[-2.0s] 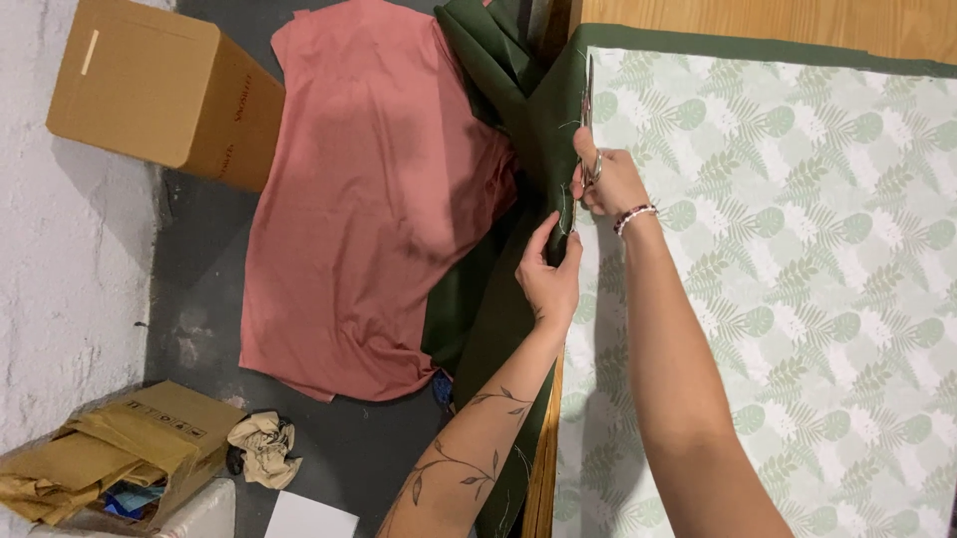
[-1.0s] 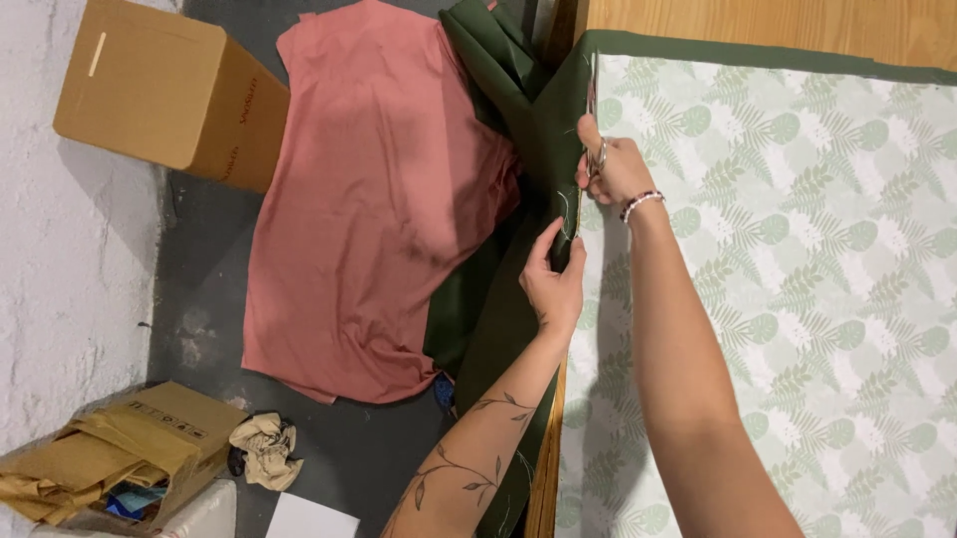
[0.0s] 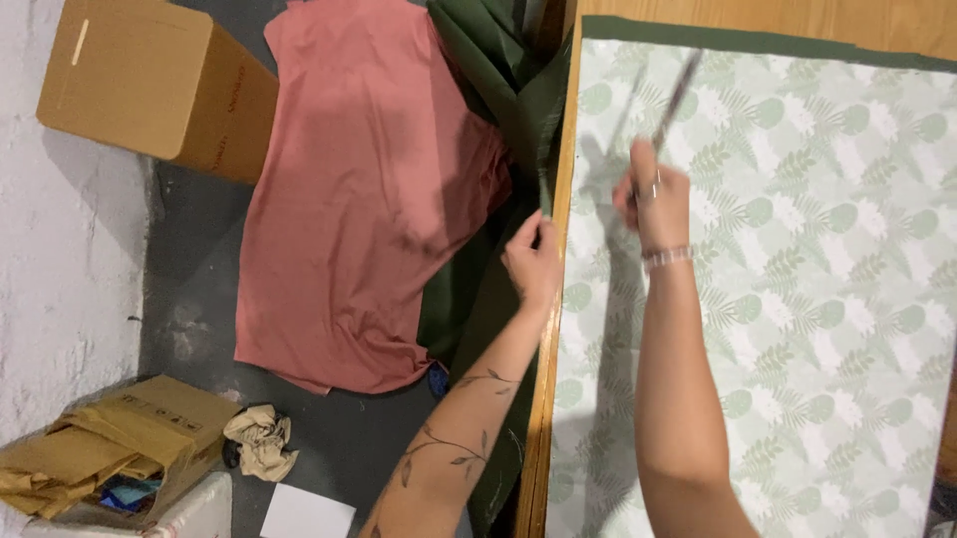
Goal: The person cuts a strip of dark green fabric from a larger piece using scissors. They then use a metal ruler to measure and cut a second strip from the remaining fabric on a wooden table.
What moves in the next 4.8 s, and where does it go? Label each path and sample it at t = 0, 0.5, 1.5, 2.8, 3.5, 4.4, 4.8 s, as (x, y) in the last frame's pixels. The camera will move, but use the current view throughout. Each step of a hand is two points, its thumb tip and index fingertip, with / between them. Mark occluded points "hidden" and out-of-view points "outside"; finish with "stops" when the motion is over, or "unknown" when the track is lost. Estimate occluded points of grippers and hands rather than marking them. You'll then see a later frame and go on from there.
metal scissors: (652, 138) (697, 356) (649, 471) outside outside (956, 253) (890, 265)
white leaf-print fabric: (763, 291) (763, 291) (763, 291) (626, 293) (636, 311) (616, 306) (619, 315)
dark green fabric sheet: (755, 42) (755, 42) (755, 42) outside outside outside outside
crumpled dark green fabric piece: (501, 217) (450, 204) (356, 290) stops
left hand: (548, 221)/(542, 211) (359, 154)/(360, 148) (524, 412)/(525, 402) (805, 525)/(771, 460) (934, 535)/(870, 504) outside outside
right hand: (641, 141)/(620, 199) (672, 359)/(667, 397) (624, 478)/(632, 519) outside/(951, 520) outside outside (921, 291)/(894, 213)

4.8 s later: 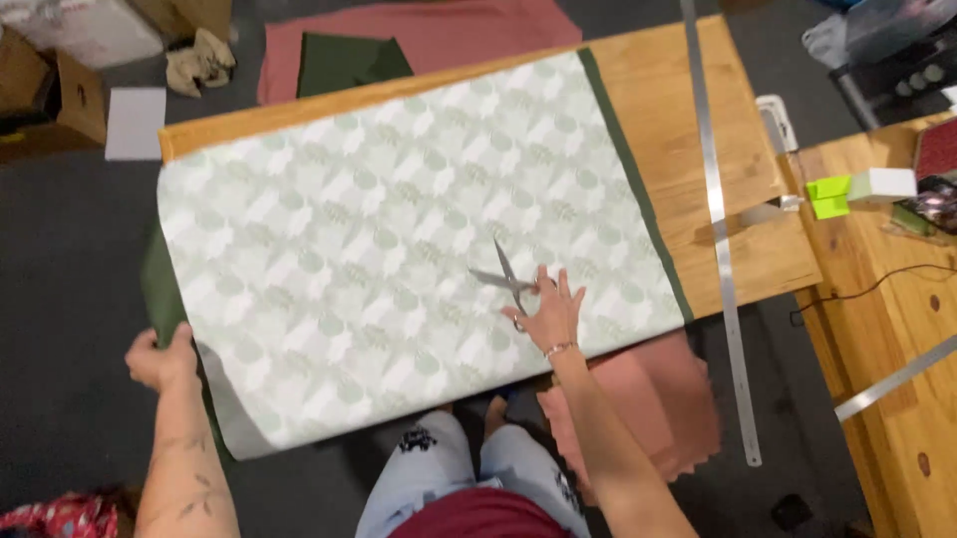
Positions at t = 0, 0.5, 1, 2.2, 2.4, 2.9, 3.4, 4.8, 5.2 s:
metal scissors: (510, 282) (463, 239) (575, 296) (686, 334) (678, 318) (747, 312) (679, 340) outside outside
white leaf-print fabric: (411, 251) (373, 268) (417, 287) (443, 309) (438, 317) (510, 305) (512, 304) (422, 403) (422, 403)
dark green fabric sheet: (162, 284) (92, 247) (622, 225) (650, 263) (636, 248) (315, 415) (306, 439) (231, 457) (225, 473)
left hand: (183, 327)/(170, 332) (91, 276)/(67, 278) (536, 358)/(534, 320) (534, 414)/(529, 409) (466, 431)/(439, 448) (514, 422)/(483, 424) (514, 430)/(500, 434) (304, 512)/(305, 496) (299, 520)/(302, 505)
right hand: (503, 308)/(545, 267) (451, 274)/(490, 242) (541, 313)/(558, 330) (651, 349)/(664, 356) (645, 347)/(661, 349) (733, 338)/(747, 342) (661, 369)/(686, 376) outside outside

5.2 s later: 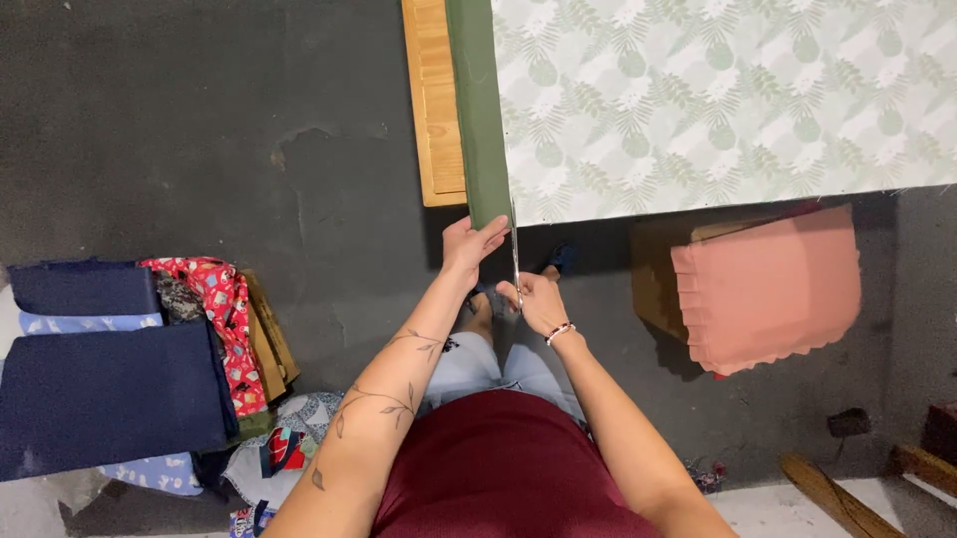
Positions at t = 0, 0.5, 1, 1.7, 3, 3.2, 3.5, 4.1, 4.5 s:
metal scissors: (516, 260) (514, 259) (515, 262) (517, 250) (519, 227) stops
left hand: (507, 218)/(497, 216) (506, 217)/(496, 214) (506, 218)/(497, 216) (508, 220)/(499, 221) (504, 236)/(498, 236) (507, 236)/(500, 237) (511, 238)/(505, 240) (508, 244)/(501, 244) (505, 244)/(497, 242)
right hand: (492, 282)/(514, 305) (492, 279)/(514, 305) (490, 282)/(516, 308) (493, 269)/(518, 296) (496, 244)/(518, 273) stops

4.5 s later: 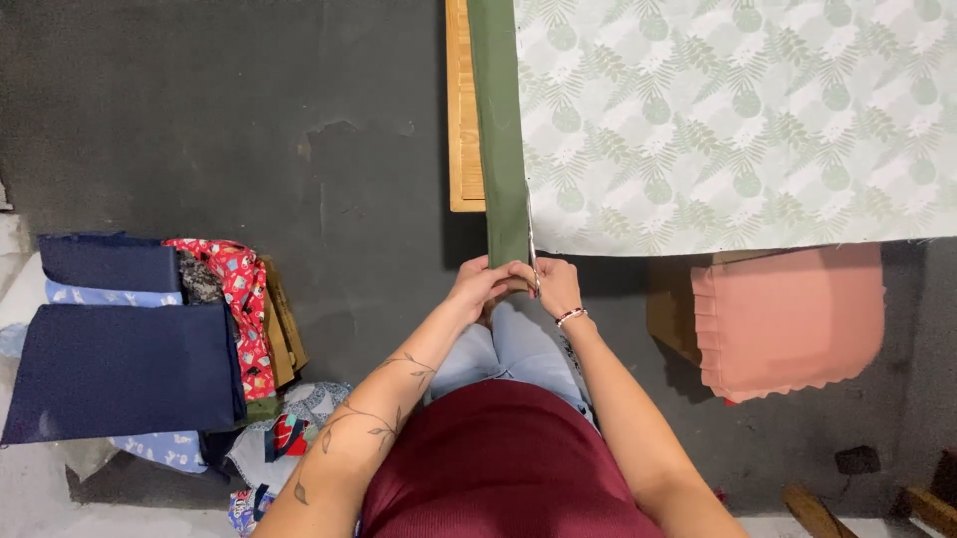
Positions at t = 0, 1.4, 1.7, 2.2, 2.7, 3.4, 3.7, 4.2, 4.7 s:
metal scissors: (532, 248) (530, 239) (530, 232) (529, 221) (528, 217) (526, 198) (527, 200) (527, 193) (526, 192)
dark green fabric sheet: (501, 127) (495, 130) (495, 133) (494, 127) (494, 126) (492, 125) (488, 104) (489, 80) (485, 67)
left hand: (520, 263)/(512, 259) (505, 234)/(496, 238) (508, 230)/(499, 232) (503, 233)/(497, 236) (500, 244)/(492, 247) (510, 250)/(501, 250) (503, 234)/(480, 225) (497, 126)/(474, 126) (494, 133)/(477, 132)
right hand: (509, 265)/(530, 290) (508, 257)/(531, 284) (504, 247)/(531, 275) (505, 233)/(526, 267) (503, 231)/(526, 266) (502, 209)/(526, 244) (502, 215)/(530, 246) (499, 201)/(526, 235) (498, 203)/(527, 233)

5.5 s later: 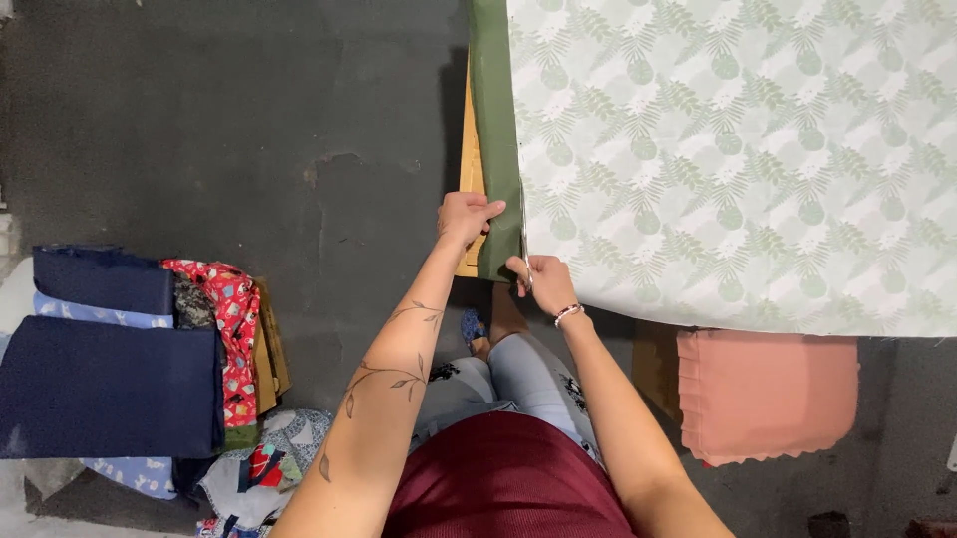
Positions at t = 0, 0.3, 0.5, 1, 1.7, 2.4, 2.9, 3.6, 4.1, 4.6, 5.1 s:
metal scissors: (525, 248) (525, 225) (525, 226) (526, 226) (527, 207) (529, 196) (527, 185) (528, 175) (525, 152) stops
dark green fabric sheet: (496, 140) (496, 140) (496, 139) (495, 134) (495, 124) (495, 103) (498, 90) (494, 85) stops
left hand: (502, 207)/(483, 203) (502, 207)/(483, 202) (502, 206)/(484, 202) (500, 169)/(485, 171) (500, 172)/(485, 175) (501, 179)/(490, 184) (502, 170)/(488, 176) (503, 113)/(494, 125) stops
right hand: (502, 258)/(521, 290) (503, 231)/(520, 270) (501, 231)/(519, 268) (501, 231)/(521, 264) (500, 219)/(524, 249) (503, 207)/(527, 238) (501, 198)/(526, 229) (512, 187)/(525, 230) (500, 162)/(520, 201) stops

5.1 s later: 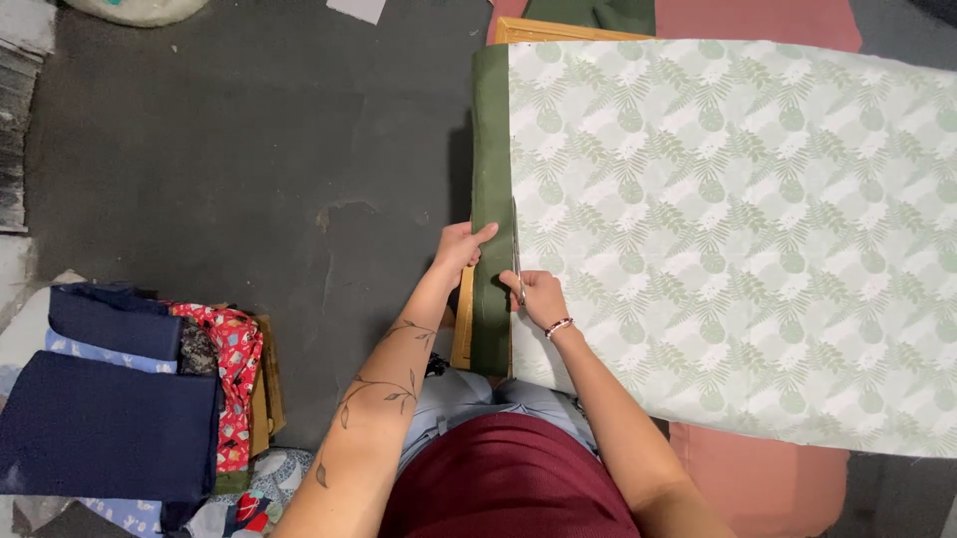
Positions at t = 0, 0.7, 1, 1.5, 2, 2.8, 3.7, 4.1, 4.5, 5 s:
metal scissors: (517, 262) (518, 233) (515, 236) (514, 237) (515, 219) (513, 201) (515, 192) (514, 181) (516, 180) (512, 162)
left hand: (498, 225)/(492, 231) (495, 225)/(491, 231) (496, 227)/(491, 232) (496, 226)/(491, 230) (494, 228)/(492, 231) (496, 227)/(492, 234) (507, 132)/(494, 142) (499, 141)/(489, 150) (500, 140)/(491, 152) (501, 133)/(491, 145)
right hand: (495, 272)/(512, 307) (494, 237)/(506, 277) (489, 242)/(509, 277) (489, 243)/(509, 275) (488, 221)/(508, 256) (489, 204)/(505, 242) (492, 200)/(510, 236) (489, 185)/(509, 222) (489, 190)/(513, 222) (489, 165)/(507, 204)

